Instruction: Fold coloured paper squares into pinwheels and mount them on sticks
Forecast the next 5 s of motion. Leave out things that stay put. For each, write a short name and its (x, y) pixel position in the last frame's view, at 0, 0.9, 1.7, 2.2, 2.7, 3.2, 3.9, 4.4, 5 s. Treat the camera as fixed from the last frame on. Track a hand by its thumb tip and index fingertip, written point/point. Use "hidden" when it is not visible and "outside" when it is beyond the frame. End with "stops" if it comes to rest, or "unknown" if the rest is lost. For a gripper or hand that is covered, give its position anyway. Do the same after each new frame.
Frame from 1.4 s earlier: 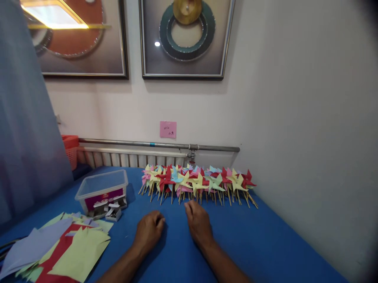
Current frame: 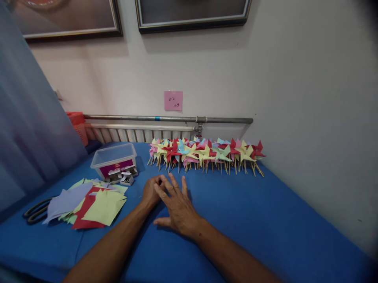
pale yellow pinwheel paper: (105, 207) (105, 207) (105, 207) (105, 207) (104, 202) (103, 203) (176, 176) (176, 185) (177, 188)
left hand: (166, 181)/(166, 187) (164, 180)/(166, 183) (165, 180)/(167, 182) (122, 209)/(122, 205) (107, 213)/(110, 214) (99, 211)/(102, 211) (167, 171)/(164, 176) (173, 180)/(168, 184) (171, 184)/(169, 185)
right hand: (154, 222)/(153, 184) (167, 197)/(171, 199) (166, 195)/(168, 203) (168, 192)/(167, 193) (168, 193)/(167, 193) (168, 193)/(166, 190) (189, 176)/(176, 172) (179, 182)/(176, 182) (177, 184)/(176, 185)

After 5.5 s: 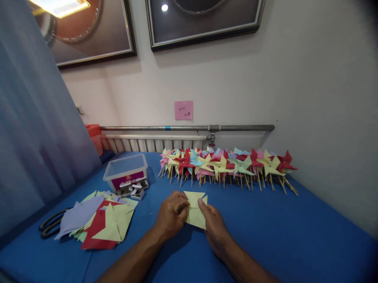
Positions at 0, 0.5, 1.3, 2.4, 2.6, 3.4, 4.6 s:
pale yellow pinwheel paper: (196, 208) (192, 208) (190, 214) (189, 212) (183, 206) (185, 210) (178, 203)
left hand: (186, 209)/(193, 209) (190, 203)/(185, 207) (190, 206)/(183, 208) (189, 204)/(183, 206) (183, 199)/(179, 201) (190, 203)/(182, 205) (182, 197)/(177, 199)
right hand: (195, 199)/(190, 204) (191, 203)/(190, 199) (192, 201)/(190, 203) (194, 198)/(192, 199) (195, 199)/(190, 198) (187, 203)/(190, 200) (188, 220)/(181, 207)

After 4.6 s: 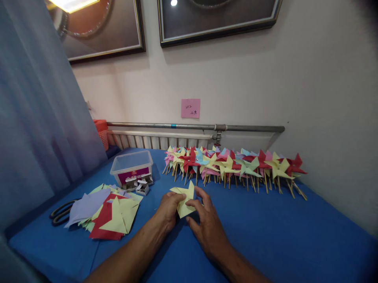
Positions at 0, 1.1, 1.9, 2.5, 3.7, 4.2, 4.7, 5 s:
pale yellow pinwheel paper: (185, 200) (192, 199) (193, 199) (195, 203) (198, 200) (196, 201) (200, 197) (197, 200)
left hand: (187, 195)/(182, 197) (196, 200)/(188, 202) (196, 198)/(188, 201) (197, 201)/(191, 203) unknown
right hand: (192, 217)/(186, 205) (194, 204)/(196, 212) (196, 198)/(201, 193) (194, 201)/(193, 202) (197, 197)/(195, 197) stops

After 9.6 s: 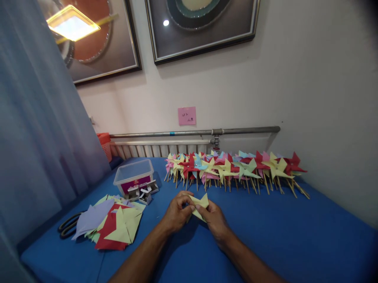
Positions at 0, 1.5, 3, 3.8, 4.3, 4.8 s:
pale yellow pinwheel paper: (200, 205) (196, 209) (193, 211) (190, 214) (189, 217) (191, 214)
left hand: (194, 207)/(194, 209) (198, 207)/(190, 205) (198, 211)/(190, 210) (156, 169)/(154, 172) unknown
right hand: (194, 203)/(194, 202) (193, 205)/(194, 205) (191, 208)/(191, 205) (191, 212)/(195, 212) (193, 217)/(194, 215) (191, 213)/(194, 212)

